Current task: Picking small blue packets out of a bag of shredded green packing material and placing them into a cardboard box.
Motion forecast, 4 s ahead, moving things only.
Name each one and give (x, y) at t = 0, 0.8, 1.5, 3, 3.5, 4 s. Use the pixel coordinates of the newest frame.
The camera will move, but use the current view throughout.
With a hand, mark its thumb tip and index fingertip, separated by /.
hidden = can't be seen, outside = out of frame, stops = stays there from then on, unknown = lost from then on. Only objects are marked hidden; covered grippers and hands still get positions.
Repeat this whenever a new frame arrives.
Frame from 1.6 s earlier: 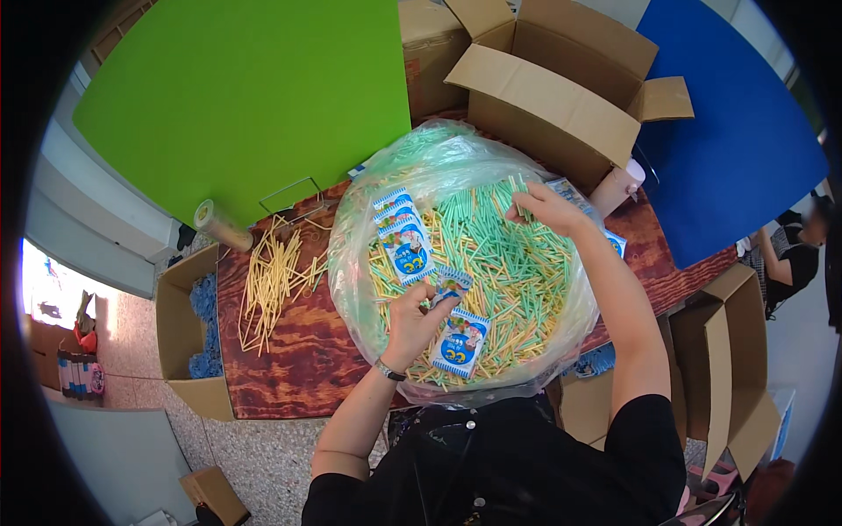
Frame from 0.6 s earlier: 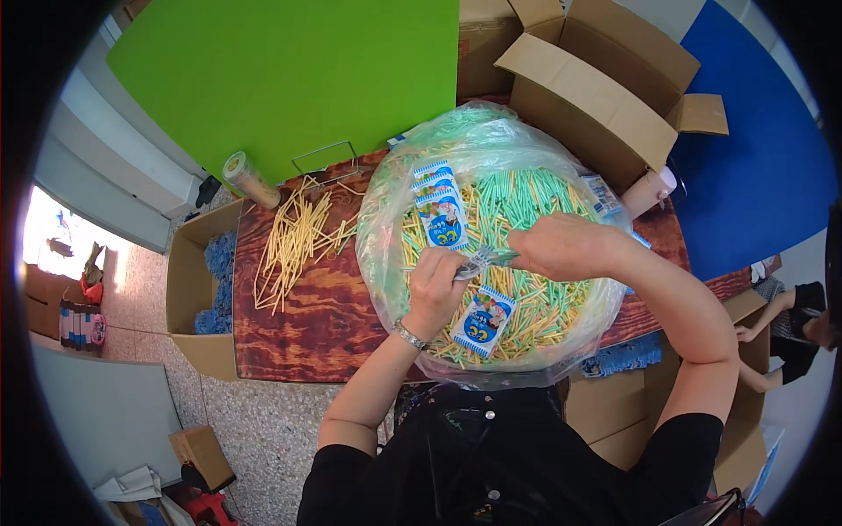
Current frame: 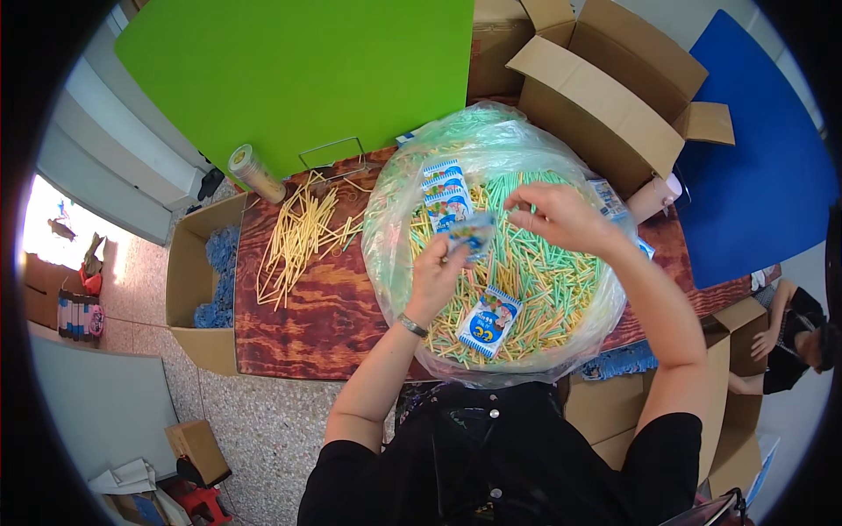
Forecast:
blue and white packet: (471, 235) (451, 233) stops
blue and white packet: (489, 321) (499, 293) (495, 263) (483, 250) (522, 230) (518, 251)
bunch of green candy straws: hidden hidden hidden (558, 193) (530, 293) (540, 297)
left hand: (465, 250)/(464, 245) (478, 270)/(465, 249) (491, 276)/(475, 280) (478, 264)/(463, 265) (517, 229)/(524, 224) (521, 256)/(510, 263)
right hand: (508, 233)/(517, 219) (517, 280)/(522, 273) (555, 187)/(560, 184) (555, 196)/(562, 198) (528, 279)/(520, 292) (530, 279)/(519, 274)

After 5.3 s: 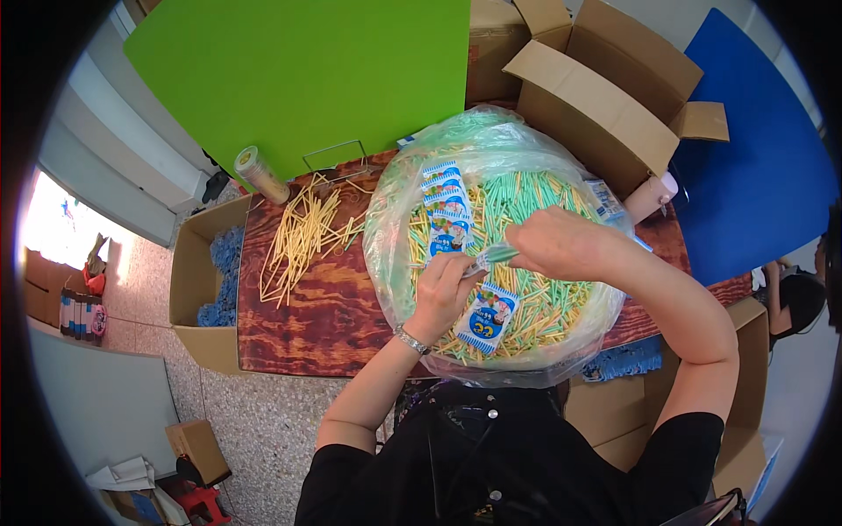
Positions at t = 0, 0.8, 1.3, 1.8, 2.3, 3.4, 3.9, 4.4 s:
blue and white packet: (475, 266) (450, 238) (455, 238) (459, 228) stops
blue and white packet: (487, 318) (487, 318) (487, 311) (499, 290) (490, 267) (475, 253) (492, 255) (482, 269)
bunch of green candy straws: hidden hidden hidden hidden hidden (564, 236) (530, 263) (516, 254)
left hand: (477, 273)/(471, 264) (453, 275)/(457, 257) (454, 274)/(456, 257) (489, 298)/(485, 298) (485, 284)/(471, 290) (482, 263)/(476, 256) (494, 269)/(494, 255) (480, 273)/(471, 267)
right hand: (520, 269)/(529, 249) (472, 237)/(478, 227) (514, 299)/(510, 289) (503, 286)/(507, 278) (547, 193)/(555, 191) (553, 239)/(557, 253) (530, 276)/(530, 283) (540, 267)/(546, 254)

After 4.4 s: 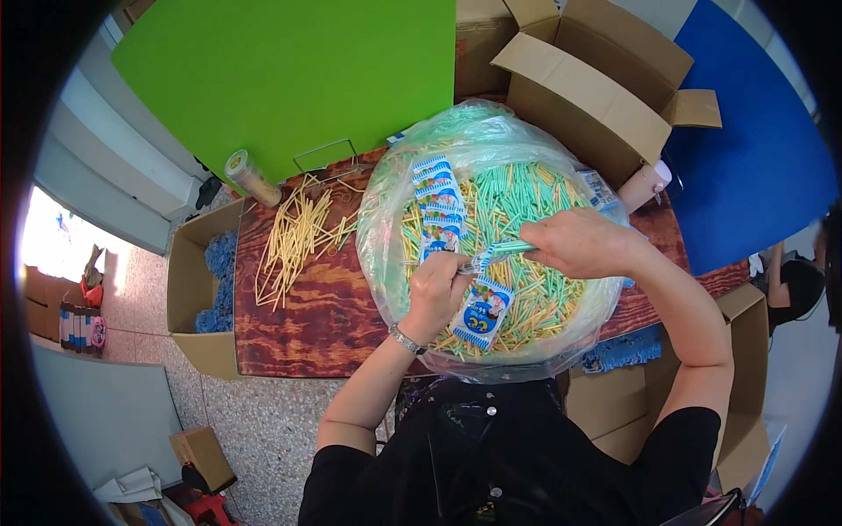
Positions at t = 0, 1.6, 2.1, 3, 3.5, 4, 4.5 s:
blue and white packet: (475, 264) (447, 251) (444, 232) (442, 248) stops
blue and white packet: (482, 313) (482, 313) (480, 309) (498, 278) (486, 260) (480, 254) (517, 237)
bunch of green candy straws: hidden hidden hidden hidden hidden (562, 190) (544, 276)
left hand: (474, 269)/(465, 263) (446, 274)/(440, 258) (447, 260)/(451, 252) (484, 288)/(473, 291) (478, 279)/(463, 283) (475, 271)/(463, 278) (531, 237)/(520, 245)
right hand: (534, 260)/(540, 247) (465, 245)/(460, 226) (493, 299)/(506, 282) (496, 280)/(499, 267) (534, 192)/(548, 192) (553, 193)/(559, 199) (534, 263)/(527, 257)

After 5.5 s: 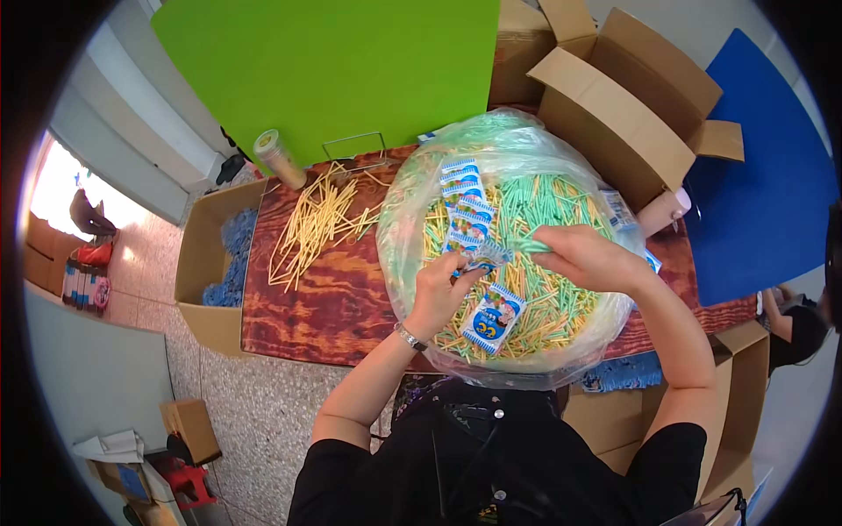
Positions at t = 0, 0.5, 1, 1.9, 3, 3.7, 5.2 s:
blue and white packet: (482, 260) (485, 269) (478, 262) (466, 265) (451, 273) stops
blue and white packet: (492, 318) (492, 318) (492, 318) (497, 323) (505, 290) (507, 279) (547, 240)
bunch of green candy straws: (529, 245) (509, 259) hidden hidden hidden hidden hidden
left hand: (477, 274)/(466, 269) (481, 276)/(475, 267) (475, 282)/(473, 270) (472, 293)/(468, 283) (495, 304)/(495, 297) (504, 297)/(486, 298) (538, 241)/(541, 240)
right hand: (536, 260)/(546, 247) (527, 271)/(536, 259) (508, 267)/(499, 237) (520, 301)/(529, 295) (510, 295)/(513, 288) (559, 210)/(568, 206) (584, 244)/(580, 250)

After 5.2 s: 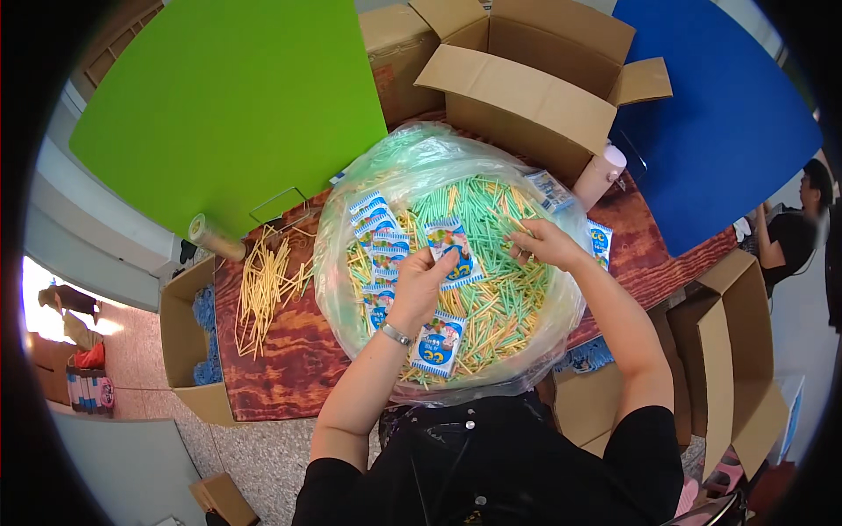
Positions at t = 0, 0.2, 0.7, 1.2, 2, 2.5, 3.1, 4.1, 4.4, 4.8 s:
blue and white packet: (454, 252) (461, 231) (460, 245) (455, 272) (415, 283) (412, 289) (390, 280) (371, 306) stops
blue and white packet: (437, 345) (437, 345) (437, 345) (437, 345) (437, 345) (437, 345) (437, 345) (436, 329) (433, 317) (432, 299)
bunch of green candy straws: (518, 231) (519, 250) (507, 242) (479, 238) (444, 266) (429, 274) hidden hidden hidden hidden
left hand: (453, 252)/(458, 250) (462, 228)/(468, 222) (466, 243)/(474, 237) (449, 269)/(461, 256) (418, 293)/(405, 289) (414, 295)/(404, 287) (397, 296)/(396, 285) (420, 328)/(412, 319) (433, 321)/(432, 326) (433, 319)/(418, 323)
right hand: (511, 236)/(511, 243) (510, 240)/(505, 248) (492, 237)/(485, 243) (467, 242)/(459, 232) (453, 282)/(468, 266) (454, 288)/(466, 265) (404, 287)/(397, 266) (454, 315)/(456, 306) (441, 318)/(454, 307) (444, 301)/(442, 290)

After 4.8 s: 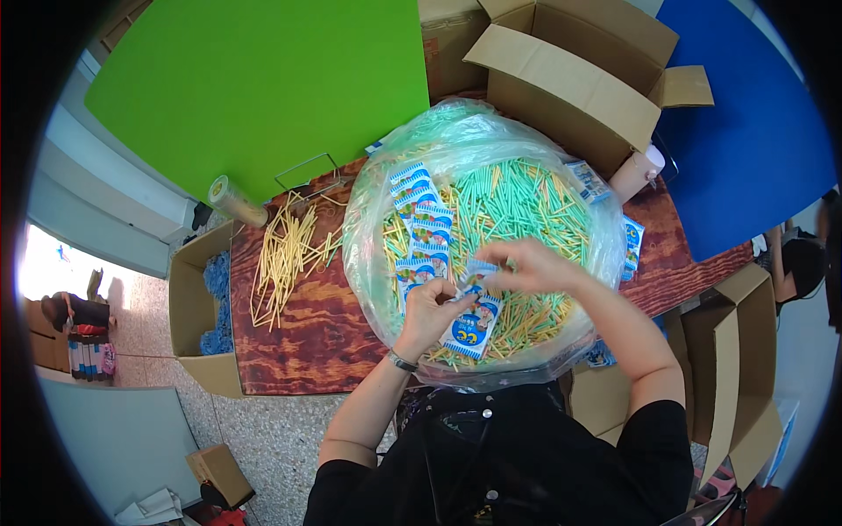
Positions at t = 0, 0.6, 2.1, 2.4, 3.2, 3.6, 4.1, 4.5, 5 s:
blue and white packet: (476, 279) (452, 275) (499, 234) (475, 249) (473, 271) (444, 278) (428, 290) (426, 280) (426, 280)
blue and white packet: (470, 327) (470, 327) (470, 327) (470, 327) (470, 327) (470, 327) (471, 321) (475, 306) (482, 278)
bunch of green candy straws: hidden hidden (533, 253) (548, 234) (492, 259) hidden hidden hidden hidden
left hand: (472, 299)/(457, 302) (454, 293)/(436, 301) (501, 248)/(503, 239) (479, 264)/(471, 257) (475, 276)/(470, 265) (450, 302)/(440, 279) (435, 314)/(432, 306) (453, 307)/(449, 299) (478, 293)/(465, 298)
right hand: (489, 282)/(487, 271) (485, 180)/(502, 178) (521, 249)/(515, 263) (537, 244)/(535, 248) (507, 279)/(513, 244) (460, 283)/(448, 254) (484, 300)/(495, 288) (500, 292)/(501, 286) (489, 276)/(492, 265)

